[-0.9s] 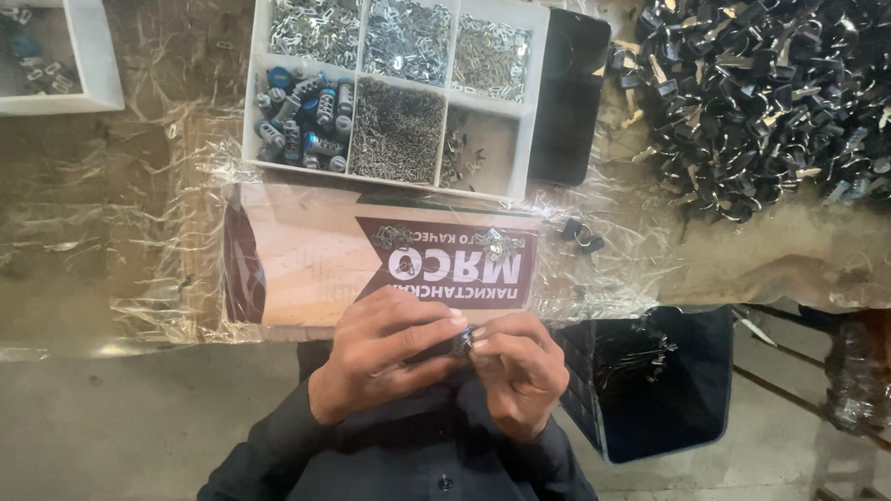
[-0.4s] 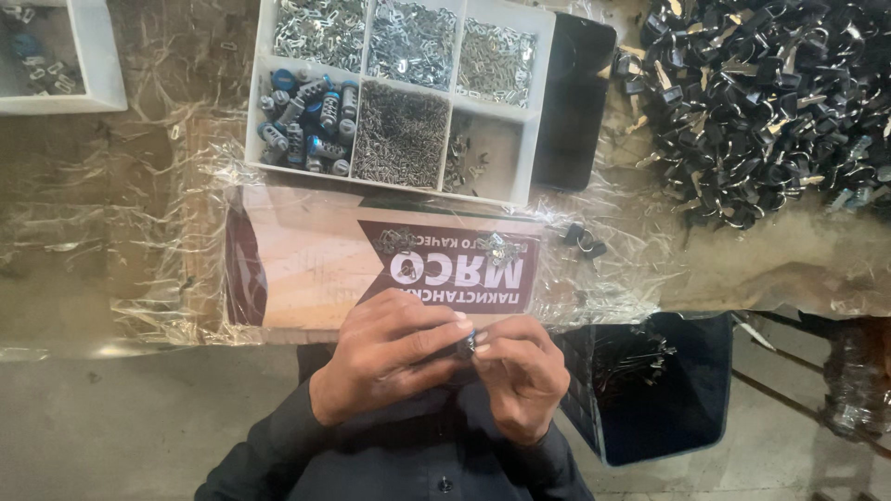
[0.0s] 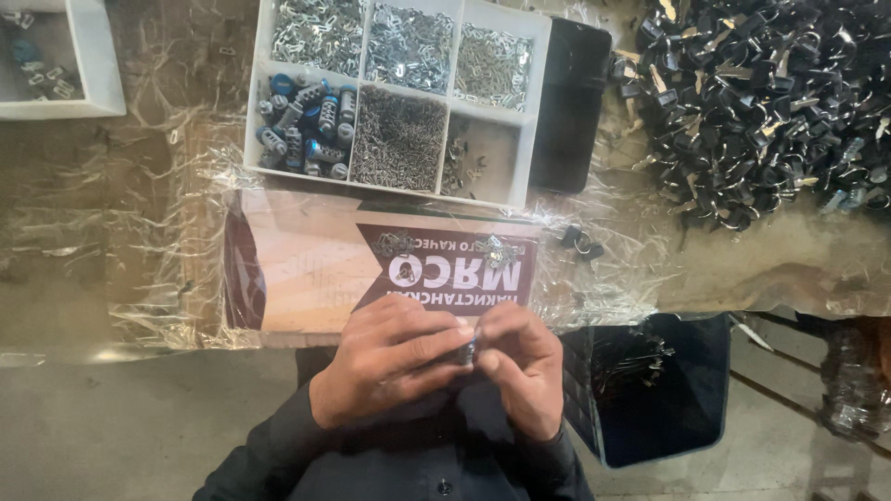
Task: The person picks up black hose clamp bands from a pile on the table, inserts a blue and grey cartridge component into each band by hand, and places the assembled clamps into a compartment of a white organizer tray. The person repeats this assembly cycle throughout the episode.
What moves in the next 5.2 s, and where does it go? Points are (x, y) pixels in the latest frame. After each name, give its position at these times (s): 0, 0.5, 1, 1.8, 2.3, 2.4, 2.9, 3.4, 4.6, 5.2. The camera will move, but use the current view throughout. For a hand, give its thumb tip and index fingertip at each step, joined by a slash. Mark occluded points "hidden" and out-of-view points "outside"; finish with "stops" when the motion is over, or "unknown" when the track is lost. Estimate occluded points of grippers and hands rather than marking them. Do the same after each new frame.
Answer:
blue and grey cylindrical cartridge: (471, 351) (444, 334) (443, 335) (459, 347) (453, 348) (453, 347) (434, 354) (262, 306) (276, 256) (233, 262)
bunch of small silver metal plates: hidden hidden hidden hidden hidden hidden hidden hidden outside (266, 219)
left hand: (459, 368)/(464, 331) (444, 353)/(440, 315) (444, 353)/(438, 316) (453, 362)/(453, 325) (447, 364)/(449, 324) (445, 364)/(448, 325) (433, 375)/(428, 328) (289, 324)/(240, 286) (294, 274)/(254, 236) (262, 283)/(212, 244)
right hand: (477, 356)/(484, 336) (474, 301)/(493, 277) (461, 341)/(480, 302) (474, 366)/(481, 353) (465, 347)/(476, 343) (464, 346)/(472, 341) (446, 350)/(447, 328) (340, 303)/(335, 265) outside (284, 251)/(246, 230)

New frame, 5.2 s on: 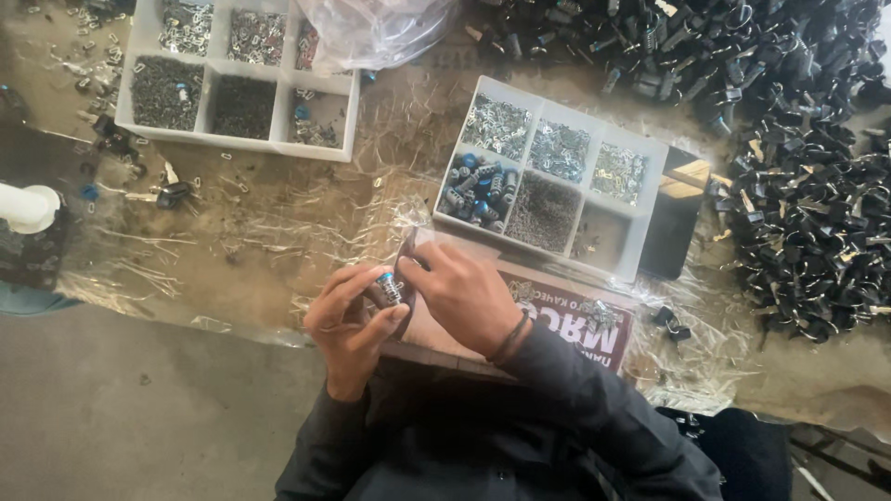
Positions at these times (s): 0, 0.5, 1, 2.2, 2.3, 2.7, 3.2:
blue and grey cylindrical cartridge: (388, 288) (378, 265) (322, 247) (531, 391) (533, 393) (537, 397) (540, 394)
left hand: (403, 310)/(379, 271) (395, 286)/(370, 249) (341, 272)/(308, 231) (521, 412)/(530, 366) (525, 412)/(532, 365) (529, 418)/(536, 371) (537, 411)/(536, 369)
right hand: (425, 288)/(404, 265) (471, 389)/(465, 367) outside (550, 402)/(566, 394) (553, 403)/(567, 396) (543, 402)/(561, 396) (552, 421)/(563, 411)

